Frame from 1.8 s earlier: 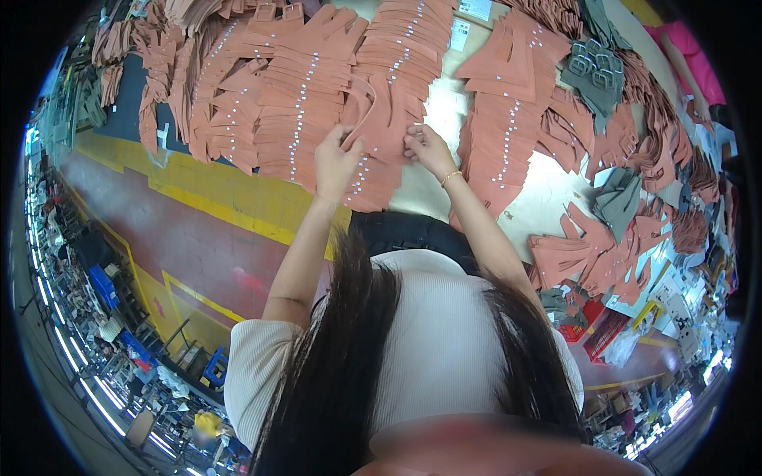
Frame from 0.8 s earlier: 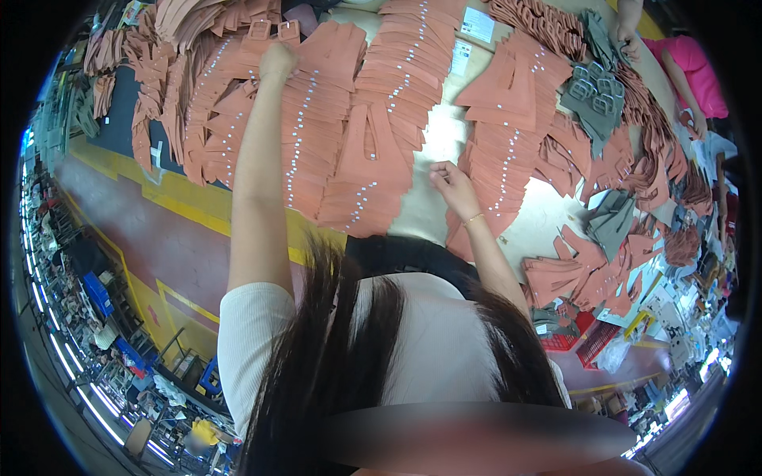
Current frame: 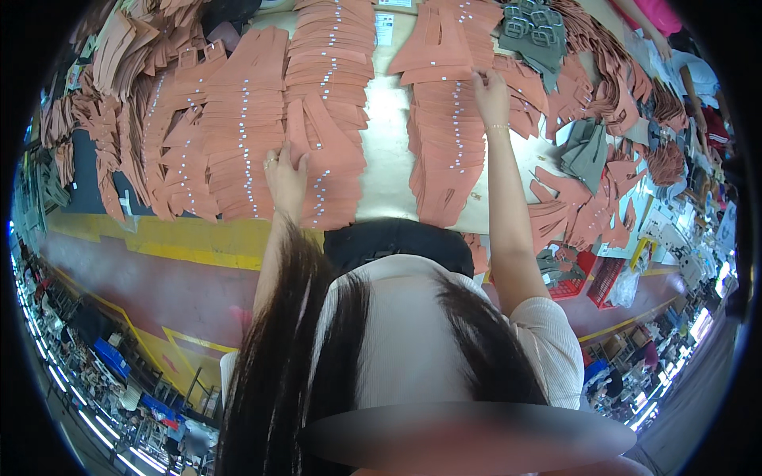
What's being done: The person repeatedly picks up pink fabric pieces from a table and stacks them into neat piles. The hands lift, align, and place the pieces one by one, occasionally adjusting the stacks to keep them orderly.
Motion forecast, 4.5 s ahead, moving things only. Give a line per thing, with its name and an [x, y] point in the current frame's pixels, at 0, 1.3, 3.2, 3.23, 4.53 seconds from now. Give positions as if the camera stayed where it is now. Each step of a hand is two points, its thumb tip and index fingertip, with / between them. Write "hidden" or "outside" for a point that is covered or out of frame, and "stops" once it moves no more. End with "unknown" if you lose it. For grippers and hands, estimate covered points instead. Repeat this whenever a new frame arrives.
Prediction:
pink slotted fabric piece: [433, 45] [332, 137] [253, 56] stops
pink slotted fabric piece: hidden [438, 54] [447, 50] [447, 49] [327, 143]
left hand: [304, 157]/[287, 141] [288, 158]/[305, 160] [281, 141]/[269, 139] [294, 157]/[283, 158] [307, 169]/[304, 169]
right hand: [470, 74]/[474, 70] [355, 153]/[356, 150] [458, 67]/[476, 57] [457, 65]/[475, 56] [357, 157]/[356, 153]

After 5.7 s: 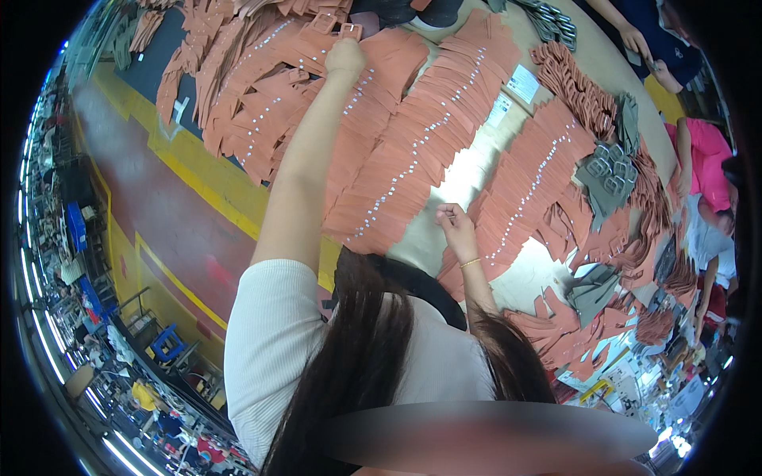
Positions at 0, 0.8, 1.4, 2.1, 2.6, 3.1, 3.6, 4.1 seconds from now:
stack of pink fabric pieces: [536, 333] [536, 333] [536, 333] [520, 327] [525, 332] [527, 333] [441, 264] [439, 256]
left hand: [357, 53]/[351, 40] [406, 196]/[402, 166] [396, 189]/[394, 161] [388, 179]/[386, 152] [385, 178]/[387, 151] [450, 229]/[452, 228] [404, 229]/[418, 221] [406, 221]/[425, 218]
right hand: [440, 213]/[440, 210] [415, 252]/[416, 235] [428, 234]/[433, 220] [521, 338]/[516, 340] [522, 338]/[513, 334] [517, 328]/[517, 300] [501, 270]/[508, 258] [525, 316]/[509, 298]

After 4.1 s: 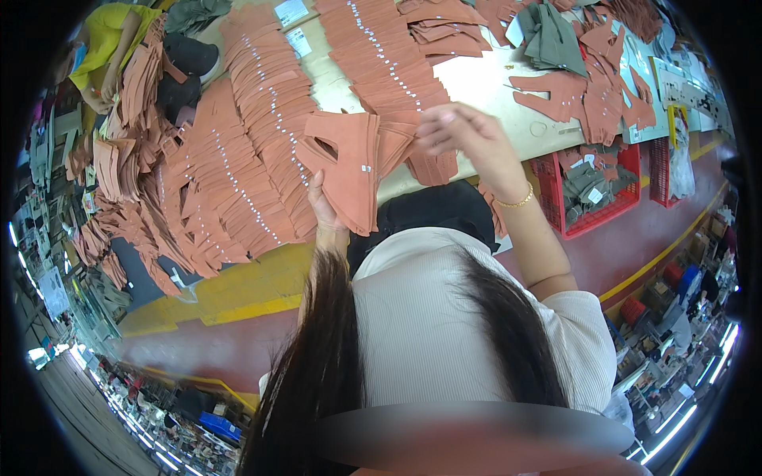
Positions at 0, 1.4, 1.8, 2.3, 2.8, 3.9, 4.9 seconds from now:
stack of pink fabric pieces: [346, 164] [307, 151] stops
pink slotted fabric piece: hidden hidden hidden hidden [308, 142] [279, 77] [279, 77]
pink slotted fabric piece: hidden hidden hidden hidden hidden [399, 91] [302, 144]
left hand: [317, 173]/[339, 154] [291, 161]/[286, 157] [288, 176]/[273, 171] [290, 176]/[279, 173] [289, 163]/[283, 168] [272, 139]/[258, 138] [297, 171]/[296, 172]
right hand: [445, 113]/[426, 120] [432, 112]/[429, 117] [462, 114]/[464, 105] [437, 111]/[452, 97] [445, 98]/[450, 96] [425, 73]/[420, 71] [337, 141]/[341, 139]

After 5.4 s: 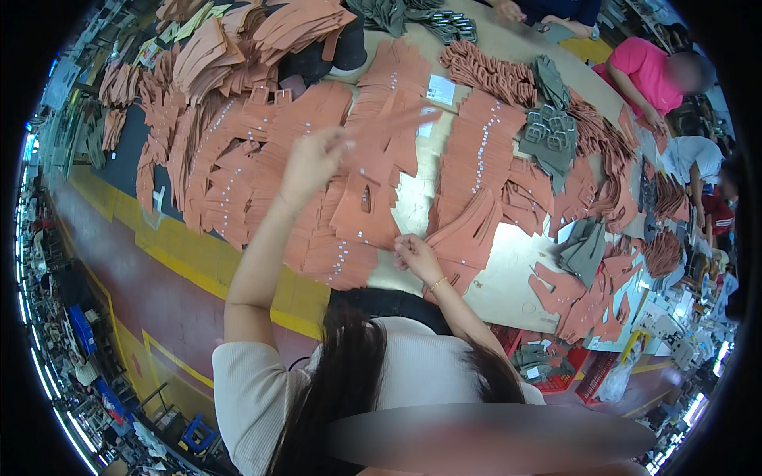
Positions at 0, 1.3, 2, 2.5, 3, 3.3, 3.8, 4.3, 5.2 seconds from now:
pink slotted fabric piece: [383, 133] [324, 103] stops
left hand: [350, 146]/[344, 137] [302, 103]/[294, 101] [292, 105]/[283, 98] [290, 108]/[286, 97] [288, 107]/[277, 95] [308, 138]/[299, 131] [333, 209]/[329, 202] [331, 220]/[328, 207] [344, 223]/[336, 206]
right hand: [398, 244]/[397, 241] [401, 239]/[400, 236] [405, 240]/[405, 236] [418, 238]/[418, 234] [426, 237]/[426, 232] [481, 242]/[489, 234] [486, 254]/[491, 245] [473, 254]/[488, 247] [472, 254]/[490, 245]

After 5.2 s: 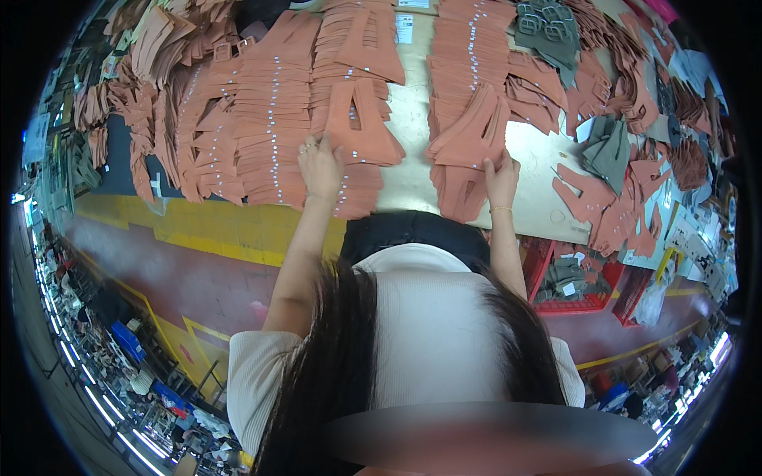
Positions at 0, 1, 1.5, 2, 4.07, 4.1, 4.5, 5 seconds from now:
pink slotted fabric piece: [370, 48] [369, 50] [365, 46] [369, 48] [288, 32] stops
pink slotted fabric piece: [475, 132] [470, 91] [374, 51] [378, 54] [288, 31] stops
pink slotted fabric piece: hidden hidden hidden hidden [472, 138] [472, 138] [476, 134] [449, 99]
left hand: [338, 149]/[326, 133] [340, 77]/[326, 70] [339, 67]/[337, 67] [338, 59]/[341, 62] [332, 129]/[327, 114] [335, 134]/[330, 118] [339, 138]/[326, 123] [334, 125]/[334, 133]
right hand: [486, 160]/[504, 148] [485, 95]/[479, 90] [394, 60]/[395, 59] [398, 67]/[400, 66] [496, 164]/[507, 156] [493, 164]/[506, 156] [490, 161]/[508, 153] [464, 116]/[457, 111]

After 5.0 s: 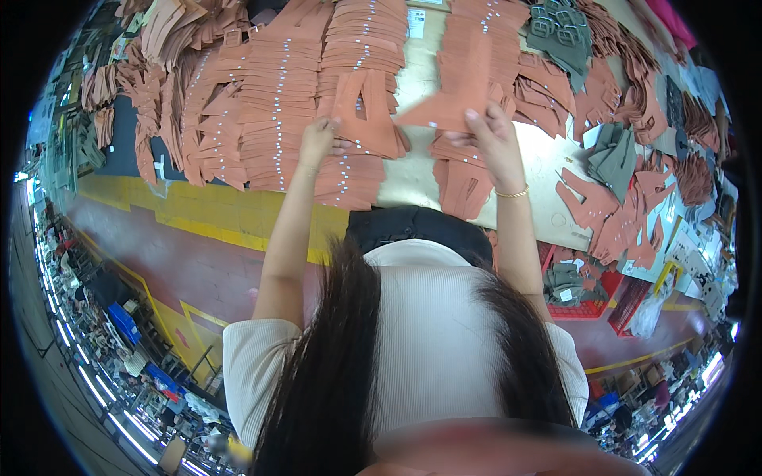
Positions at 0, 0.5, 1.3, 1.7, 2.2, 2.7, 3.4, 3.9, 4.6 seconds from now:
pink slotted fabric piece: [456, 95] [368, 116] [370, 114] [340, 4] [306, 26] [300, 18] stops
pink slotted fabric piece: hidden [477, 129] [477, 129] [477, 129] [477, 129] [477, 129] [478, 131] [476, 118] [363, 118]
left hand: [340, 115]/[339, 123] [323, 99]/[339, 121] [355, 119]/[352, 109] [305, 10]/[303, 4] [282, 33]/[278, 30] [281, 47]/[268, 37] [332, 140]/[327, 122] [335, 127]/[337, 131] [328, 117]/[335, 127]
right hand: [470, 113]/[464, 107] [386, 135]/[386, 132] [390, 142]/[394, 147] [392, 152]/[395, 152] [391, 142]/[393, 139] [500, 133]/[498, 130] [490, 156]/[511, 147] [488, 135]/[496, 131] [388, 132]/[395, 131]

